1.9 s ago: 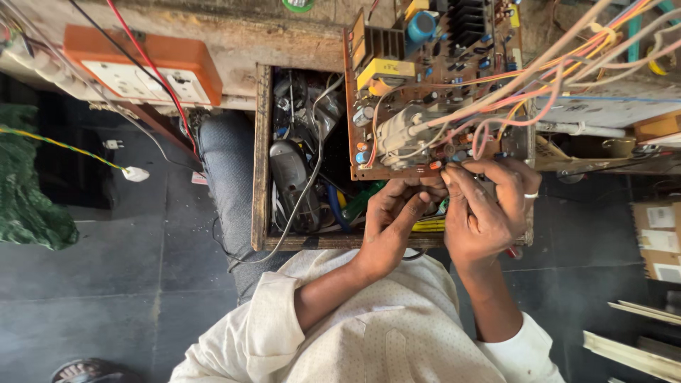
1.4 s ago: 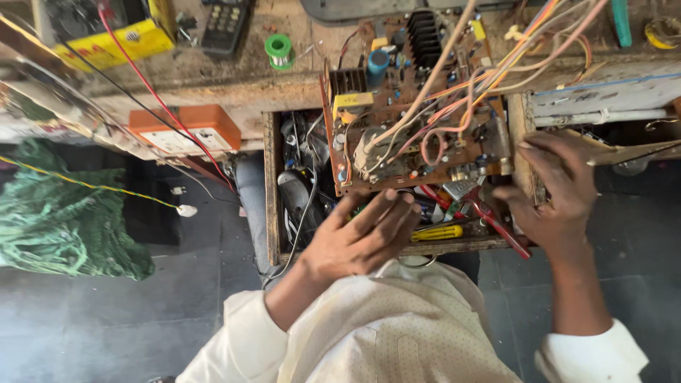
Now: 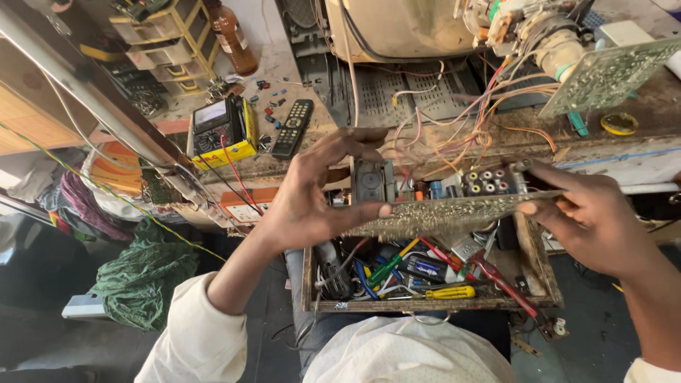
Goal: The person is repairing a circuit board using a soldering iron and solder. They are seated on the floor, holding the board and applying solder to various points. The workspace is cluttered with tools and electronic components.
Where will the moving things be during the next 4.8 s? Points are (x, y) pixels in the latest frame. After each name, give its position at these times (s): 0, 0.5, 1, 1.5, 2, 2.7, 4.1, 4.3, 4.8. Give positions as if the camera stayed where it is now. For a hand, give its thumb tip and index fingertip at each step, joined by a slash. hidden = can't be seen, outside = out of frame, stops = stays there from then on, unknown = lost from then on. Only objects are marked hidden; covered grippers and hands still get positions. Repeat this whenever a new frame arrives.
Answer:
green and brown circuit board: (445, 207) (435, 204) (439, 198) (440, 199) (426, 197) (420, 199) stops
left hand: (383, 214)/(378, 160) (382, 172)/(392, 152) (398, 141)/(415, 135) (398, 140)/(414, 134) (399, 136)/(421, 135) (389, 139)/(412, 137) stops
right hand: (530, 209)/(526, 167) (505, 182)/(509, 165) (502, 166)/(538, 175) (499, 166)/(526, 176) outside outside outside outside outside

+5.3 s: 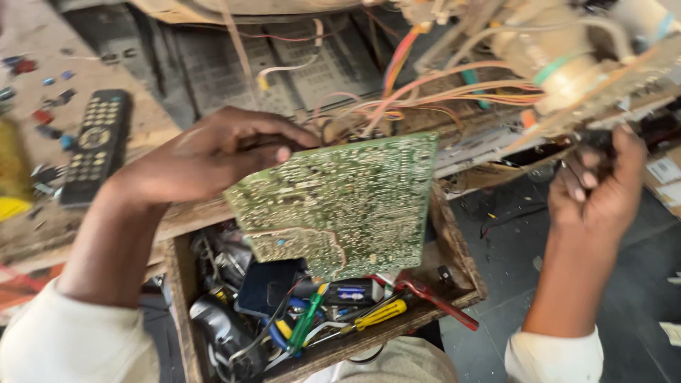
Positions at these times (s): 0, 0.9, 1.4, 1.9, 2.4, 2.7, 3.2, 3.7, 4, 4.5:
green and brown circuit board: (340, 204) (341, 223) (343, 225) (341, 223) (342, 225) (342, 222) (344, 218) (349, 212) stops
black-handled soldering iron: (596, 138) (422, 198) (420, 200) (418, 205) (440, 196) (447, 198) (456, 194) (460, 168) (466, 190) (454, 188)
green solder spool: hidden (127, 201) (127, 201) (127, 201) (127, 201) (127, 201) (127, 193) (128, 183) (129, 178) (234, 135)
left hand: (289, 159)/(317, 144) (294, 168)/(318, 155) (294, 169)/(318, 157) (295, 168)/(317, 155) (293, 168)/(317, 156) (291, 165)/(315, 154) (291, 160)/(317, 147) (171, 164)/(154, 129) (153, 175)/(141, 160) (273, 149)/(265, 138)
right hand: (628, 131)/(613, 138) (457, 207)/(446, 213) (455, 209)/(445, 213) (447, 218)/(444, 218) (482, 210)/(464, 217) (488, 214)/(468, 225) (498, 209)/(481, 212) (506, 205)/(484, 218) (513, 203)/(489, 220) (503, 196)/(473, 207)

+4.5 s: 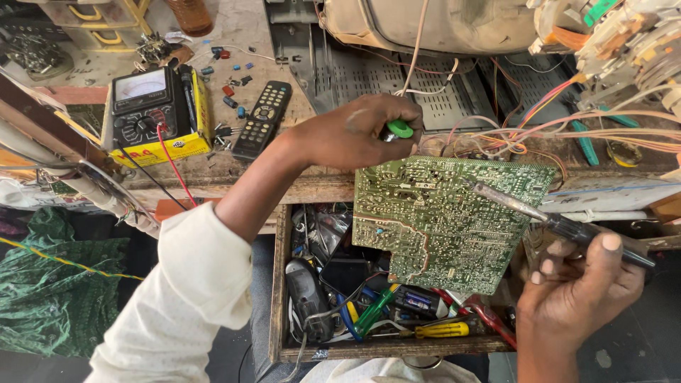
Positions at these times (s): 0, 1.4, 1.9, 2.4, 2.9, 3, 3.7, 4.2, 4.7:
black-handled soldering iron: (559, 223) (526, 217) (517, 217) (509, 223) (508, 224) (509, 223) (515, 226) (515, 226) (509, 224)
green solder spool: (397, 131) (409, 139) (408, 144) (408, 144) (406, 145) (407, 144) (405, 145) (406, 149) (409, 152)
left hand: (415, 150)/(408, 142) (420, 164)/(406, 160) (418, 170)/(410, 162) (418, 171)/(410, 162) (418, 171)/(418, 161) (418, 170)/(415, 161) (419, 171)/(417, 160) (415, 175)/(417, 168) (418, 177)/(416, 164)
right hand: (610, 238)/(572, 245) (560, 231)/(536, 244) (551, 232)/(531, 243) (543, 240)/(530, 250) (542, 243)/(517, 259) (542, 244)/(517, 261) (550, 246)/(526, 262) (547, 246)/(528, 259) (545, 242)/(532, 252)

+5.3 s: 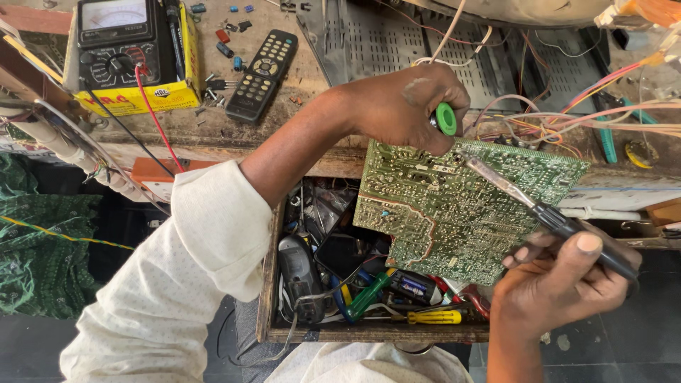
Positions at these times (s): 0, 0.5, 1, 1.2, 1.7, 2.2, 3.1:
black-handled soldering iron: (546, 214) (560, 217) (553, 211) (552, 210) (557, 212) (604, 227) (642, 242)
green solder spool: (444, 119) (449, 122) (452, 125) (453, 127) (452, 124) (448, 115) (354, 166)
left hand: (448, 147)/(441, 139) (455, 151)/(457, 133) (454, 151)/(460, 125) (455, 149)/(463, 123) (455, 148)/(457, 126) (458, 141)/(462, 127) (388, 167)/(379, 161)
right hand: (589, 237)/(560, 246) (600, 242)/(566, 250) (594, 232)/(551, 243) (593, 235)/(555, 243) (597, 233)/(562, 239) (655, 260)/(620, 263) outside/(651, 278)

